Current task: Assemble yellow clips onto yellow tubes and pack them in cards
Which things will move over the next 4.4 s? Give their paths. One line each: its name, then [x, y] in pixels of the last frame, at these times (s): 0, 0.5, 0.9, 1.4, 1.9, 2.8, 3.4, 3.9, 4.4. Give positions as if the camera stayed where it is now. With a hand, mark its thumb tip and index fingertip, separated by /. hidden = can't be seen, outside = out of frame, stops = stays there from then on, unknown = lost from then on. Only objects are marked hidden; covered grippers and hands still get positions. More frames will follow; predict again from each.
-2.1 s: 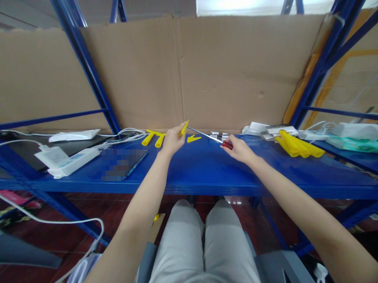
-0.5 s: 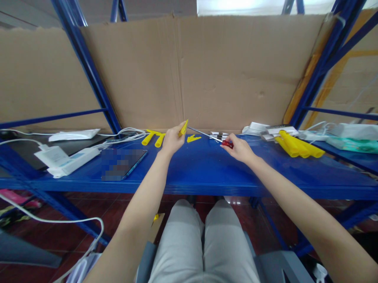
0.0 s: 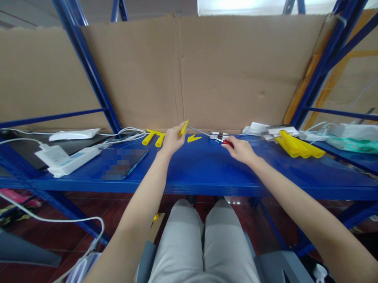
yellow plastic scraper: [183, 129] [183, 129] [183, 129] [184, 129] [186, 132] [184, 130] [190, 148] [194, 152] [195, 151]
red-handled screwdriver: [223, 141] [223, 142] [223, 143] [221, 144] [222, 143] [223, 142] [223, 150] stops
left hand: [185, 130]/[188, 121] [185, 131]/[188, 122] [185, 131]/[188, 121] [183, 133]/[187, 120] [184, 137]/[187, 122] [185, 132]/[188, 121] [190, 152]/[192, 149] [193, 155]/[199, 152] [194, 154]/[195, 152]
right hand: [222, 144]/[223, 141] [223, 144]/[225, 142] [221, 146]/[224, 145] [219, 146]/[221, 146] [221, 146]/[222, 145] [222, 143]/[222, 143] [223, 150]/[225, 151] [227, 151]/[228, 151] [226, 150]/[228, 149]

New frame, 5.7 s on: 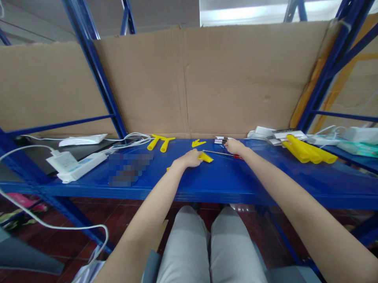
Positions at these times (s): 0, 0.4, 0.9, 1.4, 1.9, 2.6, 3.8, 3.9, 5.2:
yellow plastic scraper: [203, 157] [204, 156] [204, 156] [208, 154] [208, 153] [207, 153] [211, 151] stops
left hand: [202, 160]/[204, 155] [202, 159]/[203, 153] [203, 158]/[204, 153] [205, 158]/[207, 149] [206, 157]/[210, 150] [206, 157]/[210, 151] [208, 160]/[215, 149] stops
right hand: [227, 147]/[224, 149] [225, 147]/[224, 149] [227, 147]/[225, 148] [224, 145]/[222, 147] [213, 154]/[212, 156] [211, 156]/[212, 154] [214, 153]/[215, 150] [214, 153]/[215, 150] unknown

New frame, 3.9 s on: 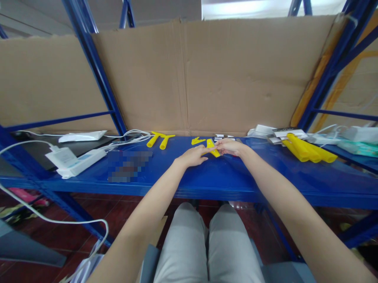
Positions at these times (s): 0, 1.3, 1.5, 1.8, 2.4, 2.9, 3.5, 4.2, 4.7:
yellow plastic scraper: [211, 149] [211, 146] [211, 146] [212, 147] [212, 147] [212, 147] [199, 152] [199, 157] [199, 157]
left hand: [207, 158]/[216, 149] [206, 153]/[215, 149] [206, 153]/[215, 149] [206, 154]/[215, 149] [206, 154]/[215, 149] [206, 154]/[215, 149] [205, 142]/[204, 131] [206, 147]/[208, 141] [206, 147]/[209, 142]

